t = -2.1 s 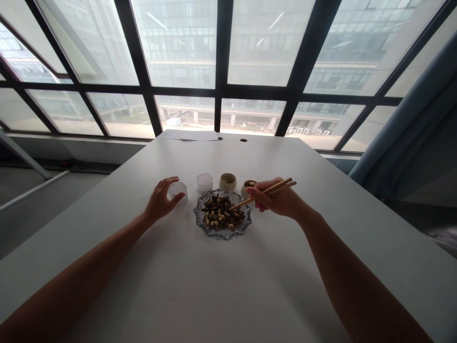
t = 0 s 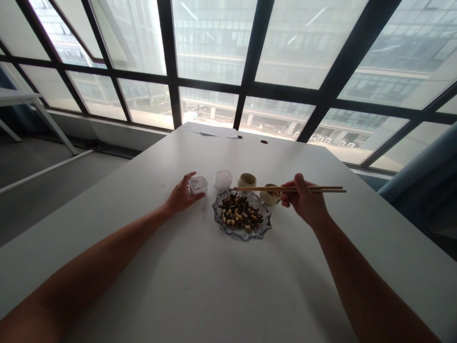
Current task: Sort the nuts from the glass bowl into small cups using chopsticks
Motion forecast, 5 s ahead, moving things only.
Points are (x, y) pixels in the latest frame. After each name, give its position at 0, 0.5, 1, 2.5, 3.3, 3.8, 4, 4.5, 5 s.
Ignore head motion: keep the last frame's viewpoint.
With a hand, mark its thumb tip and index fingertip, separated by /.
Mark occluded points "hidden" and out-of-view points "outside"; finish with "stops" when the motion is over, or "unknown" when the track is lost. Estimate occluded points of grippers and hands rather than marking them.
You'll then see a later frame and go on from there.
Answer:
pair of wooden chopsticks: (289, 190) (306, 190) (305, 189) (291, 199) (288, 198) (288, 197) (287, 196) (292, 192) (299, 189)
left hand: (204, 194)/(196, 173) (209, 187)/(200, 165) (250, 189)/(250, 167) (251, 183)/(250, 168) (203, 191)/(194, 173) (202, 191)/(194, 175) stops
right hand: (297, 173)/(284, 187) (300, 176)/(290, 186) (299, 177)/(291, 187) (278, 188)/(278, 202) (280, 184)/(278, 198) (283, 183)/(281, 197) (290, 179)/(286, 193) (301, 177)/(291, 190) (297, 178)/(288, 187)

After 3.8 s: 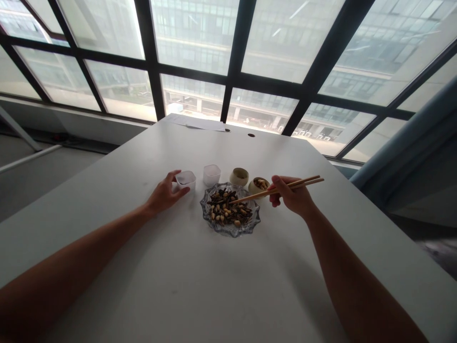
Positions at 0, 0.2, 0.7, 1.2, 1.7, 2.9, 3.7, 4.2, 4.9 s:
pair of wooden chopsticks: (276, 191) (275, 189) (280, 185) (286, 181) (272, 191) (267, 192) (269, 190) (281, 187) (277, 188)
left hand: (189, 188)/(180, 171) (190, 188)/(181, 171) (190, 189)/(182, 172) (190, 189)/(182, 172) (190, 189)/(182, 171) (192, 191)/(186, 171) (194, 181)/(181, 161) (214, 178)/(216, 156) (218, 178)/(214, 157)
right hand: (272, 176)/(269, 190) (277, 172)/(273, 186) (288, 169)/(278, 183) (285, 171)/(276, 180) (267, 180)/(262, 193) (274, 174)/(266, 189) (278, 175)/(270, 188) (293, 173)/(278, 184) (284, 173)/(266, 186)

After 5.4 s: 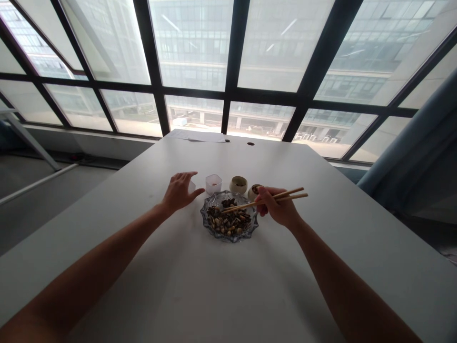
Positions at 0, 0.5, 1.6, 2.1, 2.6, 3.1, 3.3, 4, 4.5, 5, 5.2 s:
pair of wooden chopsticks: (265, 201) (287, 199) (269, 199) (252, 205) (258, 200) (256, 197) (224, 193) (268, 203) (276, 201) (276, 206) (274, 207)
left hand: (204, 190)/(198, 174) (193, 198)/(180, 180) (192, 198)/(183, 181) (192, 199)/(184, 181) (193, 200)/(190, 183) (197, 202)/(193, 185) stops
right hand: (258, 187)/(255, 203) (272, 186)/(274, 204) (259, 187)/(259, 201) (246, 193)/(245, 205) (261, 183)/(257, 197) (256, 181)/(246, 193) (218, 186)/(219, 197) (256, 192)/(259, 208) (262, 190)/(262, 204) (260, 196)/(264, 212) (258, 197)/(263, 213)

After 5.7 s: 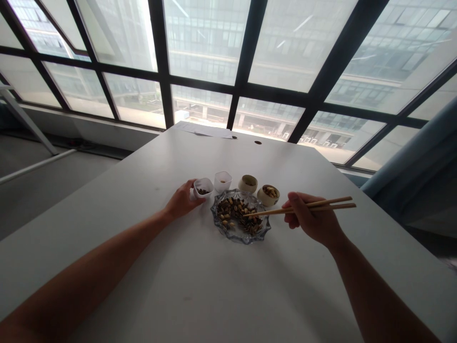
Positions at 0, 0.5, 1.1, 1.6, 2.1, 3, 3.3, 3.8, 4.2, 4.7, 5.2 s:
pair of wooden chopsticks: (299, 209) (290, 201) (301, 196) (313, 195) (305, 203) (287, 203) (292, 207) (283, 208) (276, 212) (279, 205) (288, 202)
translucent plastic cup of dark seeds: (203, 189) (200, 187) (199, 180) (199, 180) (199, 180) (199, 180) (199, 180) (201, 186) stops
left hand: (204, 199)/(199, 182) (202, 197)/(197, 178) (226, 184)/(223, 165) (232, 183)/(227, 164) (251, 190)/(259, 169) (248, 185)/(246, 169) (215, 177)/(210, 167) (206, 190)/(198, 175) (206, 193)/(200, 176) (206, 194)/(201, 175) (206, 196)/(204, 177)
right hand: (287, 193)/(284, 209) (301, 183)/(289, 199) (312, 181)/(295, 194) (325, 180)/(303, 191) (304, 192)/(292, 200) (283, 192)/(279, 207) (285, 192)/(277, 207) (282, 193)/(272, 208) (268, 206)/(266, 217) (283, 189)/(274, 203) (294, 186)/(282, 200)

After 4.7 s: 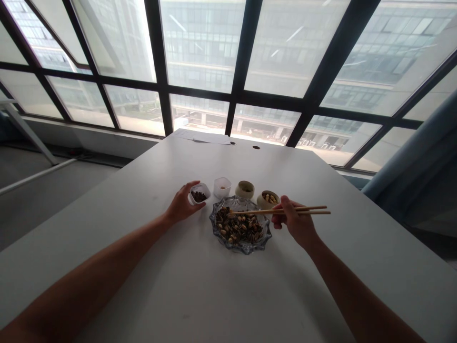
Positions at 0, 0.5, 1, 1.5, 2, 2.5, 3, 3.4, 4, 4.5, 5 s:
pair of wooden chopsticks: (279, 212) (287, 209) (343, 204) (292, 210) (304, 218) (277, 223) (272, 220) (273, 220) (258, 216) (267, 209) (264, 221)
right hand: (282, 196)/(274, 210) (293, 193)/(282, 206) (334, 183)/(319, 198) (290, 194)/(283, 209) (291, 199)/(288, 219) (269, 211)/(270, 229) (263, 213)/(264, 225) (268, 208)/(265, 221) (252, 207)/(246, 215) (264, 192)/(257, 209) (254, 208)/(256, 222)

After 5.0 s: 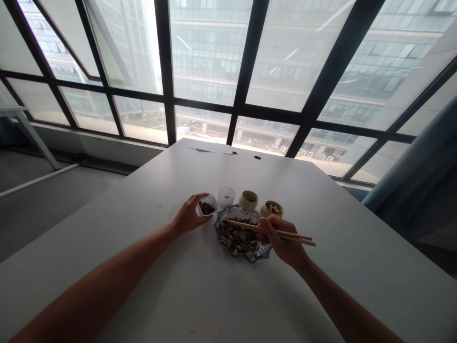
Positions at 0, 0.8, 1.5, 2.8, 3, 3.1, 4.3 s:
pair of wooden chopsticks: (270, 232) (287, 231) (287, 219) (273, 203) (286, 205) (295, 215) (286, 228)
translucent plastic cup of dark seeds: (207, 207) (207, 205) (203, 201) (196, 196) (196, 196) (196, 196) (202, 202)
left hand: (210, 214)/(209, 195) (211, 213)/(208, 195) (208, 208)/(200, 191) (229, 202)/(233, 183) (231, 202)/(232, 183) (231, 201)/(230, 184) (209, 207)/(199, 190)
right hand: (260, 218)/(262, 232) (274, 214)/(275, 232) (290, 203)/(282, 218) (276, 193)/(266, 203) (292, 193)/(278, 206) (297, 197)/(284, 214) (277, 218)/(278, 234)

